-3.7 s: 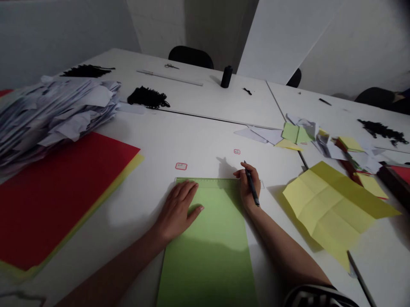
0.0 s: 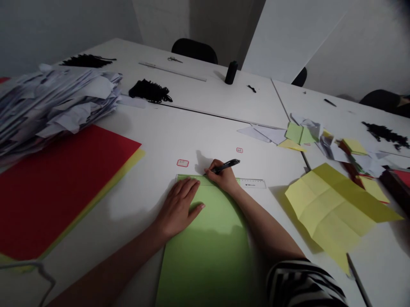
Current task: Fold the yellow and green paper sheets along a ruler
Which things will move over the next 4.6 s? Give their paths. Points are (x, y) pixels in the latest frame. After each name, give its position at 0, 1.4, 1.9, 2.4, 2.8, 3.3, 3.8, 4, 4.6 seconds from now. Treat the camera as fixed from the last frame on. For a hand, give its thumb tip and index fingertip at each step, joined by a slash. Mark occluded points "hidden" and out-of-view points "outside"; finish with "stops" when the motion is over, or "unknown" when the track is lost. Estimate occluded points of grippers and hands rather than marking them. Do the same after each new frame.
green paper sheet: (206, 235) (206, 235) (206, 235) (198, 233) (192, 232) (173, 231) (166, 235) stops
clear plastic ruler: (221, 181) (227, 186) (229, 188) (230, 188) (230, 188) (234, 189) (236, 202) (238, 208) (238, 204)
black pen: (224, 165) hidden hidden outside (236, 204) (241, 201) (241, 222) (243, 225) (243, 211)

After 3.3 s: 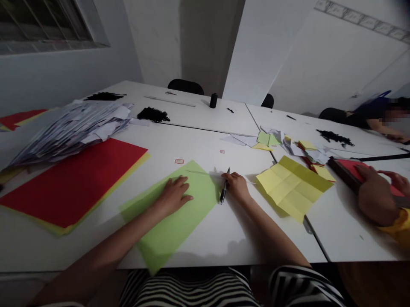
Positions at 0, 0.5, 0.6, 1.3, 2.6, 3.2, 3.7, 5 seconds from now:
clear plastic ruler: (219, 178) (221, 187) (221, 188) (221, 187) (223, 186) (223, 187) (224, 187) (229, 187)
black pen: (225, 187) (225, 202) (226, 203) (226, 192) stops
left hand: (191, 196)/(189, 191) (189, 203)/(189, 202) (194, 197)/(195, 194) (205, 200)/(207, 188) stops
right hand: (229, 182)/(222, 176) (227, 192)/(220, 188) (226, 193)/(221, 190) (217, 191)/(220, 182) (218, 191)/(221, 181) (218, 191)/(221, 180) (218, 191)/(221, 181) (221, 190)/(222, 180)

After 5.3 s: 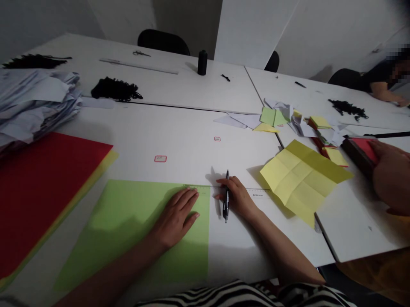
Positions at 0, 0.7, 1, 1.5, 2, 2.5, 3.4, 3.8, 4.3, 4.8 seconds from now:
black pen: (227, 197) (227, 197) (227, 197) (227, 197) (227, 197) (242, 182) (202, 172) (201, 172) (209, 164) (238, 199)
right hand: (217, 195)/(217, 183) (217, 195)/(217, 183) (217, 195)/(217, 182) (217, 195)/(217, 182) (217, 195)/(217, 183) (218, 179)/(212, 177) (185, 179)/(195, 181) (185, 180)/(195, 181) (193, 166)/(202, 170) (225, 189)/(219, 186)

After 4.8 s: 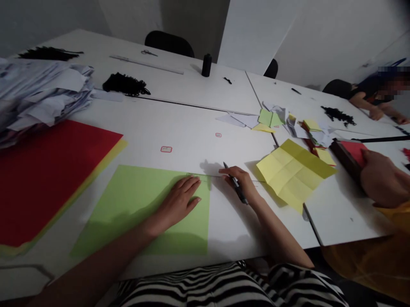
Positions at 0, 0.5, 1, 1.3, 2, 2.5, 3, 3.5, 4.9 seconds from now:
green paper sheet: (152, 210) (154, 213) (167, 216) (171, 216) (169, 213) stops
clear plastic ruler: (230, 182) (230, 182) (220, 181) (217, 179) (214, 176) stops
black pen: (236, 184) (229, 192) (217, 195) (213, 190) (215, 184) stops
left hand: (199, 198)/(202, 183) (189, 198)/(192, 183) (184, 206)/(186, 191) (189, 202)/(190, 188) (186, 198)/(188, 182) stops
right hand: (224, 176)/(219, 173) (222, 185)/(213, 182) (211, 189)/(203, 185) (205, 184)/(199, 181) (204, 180)/(201, 173) (203, 180)/(202, 172) unknown

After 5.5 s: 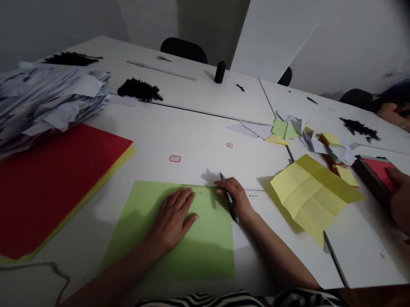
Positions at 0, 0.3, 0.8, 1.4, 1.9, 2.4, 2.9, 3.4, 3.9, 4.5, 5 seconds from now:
green paper sheet: (176, 229) (176, 229) (176, 229) (176, 229) (176, 229) (176, 229) (185, 237) stops
clear plastic ruler: (224, 192) (224, 193) (223, 193) (224, 194) (224, 194) (229, 196) (216, 196) (210, 193) (208, 192) stops
black pen: (230, 200) (220, 177) (200, 172) (200, 173) (216, 161) (229, 216) (215, 215) (210, 206) stops
left hand: (194, 213)/(196, 196) (195, 214)/(195, 196) (195, 215)/(196, 197) (195, 215)/(196, 197) (195, 215)/(196, 196) (199, 217)/(200, 199) (182, 220)/(178, 205) (184, 214)/(185, 197) (184, 215)/(183, 197) stops
right hand: (219, 191)/(215, 184) (200, 178)/(198, 178) (184, 180)/(191, 181) (184, 181)/(191, 182) (200, 162)/(201, 164) (221, 207)/(212, 202) (205, 206)/(198, 201) (198, 199)/(192, 194) (200, 198)/(196, 191) stops

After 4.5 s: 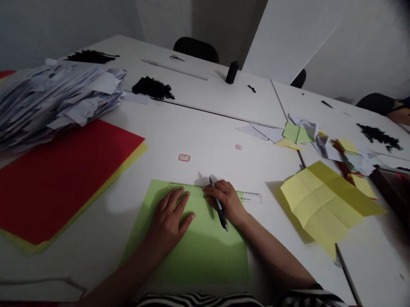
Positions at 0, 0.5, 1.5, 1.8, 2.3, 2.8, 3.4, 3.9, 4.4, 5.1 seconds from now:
black pen: (220, 206) (219, 205) (220, 206) (220, 206) (227, 200) (189, 170) (188, 173) (189, 171) (247, 214) (241, 209)
left hand: (192, 213)/(190, 195) (191, 213)/(190, 195) (191, 213)/(190, 195) (191, 213)/(190, 195) (191, 214)/(189, 196) (189, 214)/(188, 197) (190, 214)/(188, 197) (190, 215)/(188, 197) (191, 213)/(190, 196) (133, 235)/(135, 218)
right hand: (207, 197)/(203, 191) (208, 197)/(203, 191) (208, 197)/(203, 191) (207, 197)/(203, 191) (213, 190)/(206, 184) (171, 178)/(177, 177) (172, 181)/(179, 181) (173, 177)/(179, 178) (234, 199)/(227, 195) (239, 202)/(230, 194)

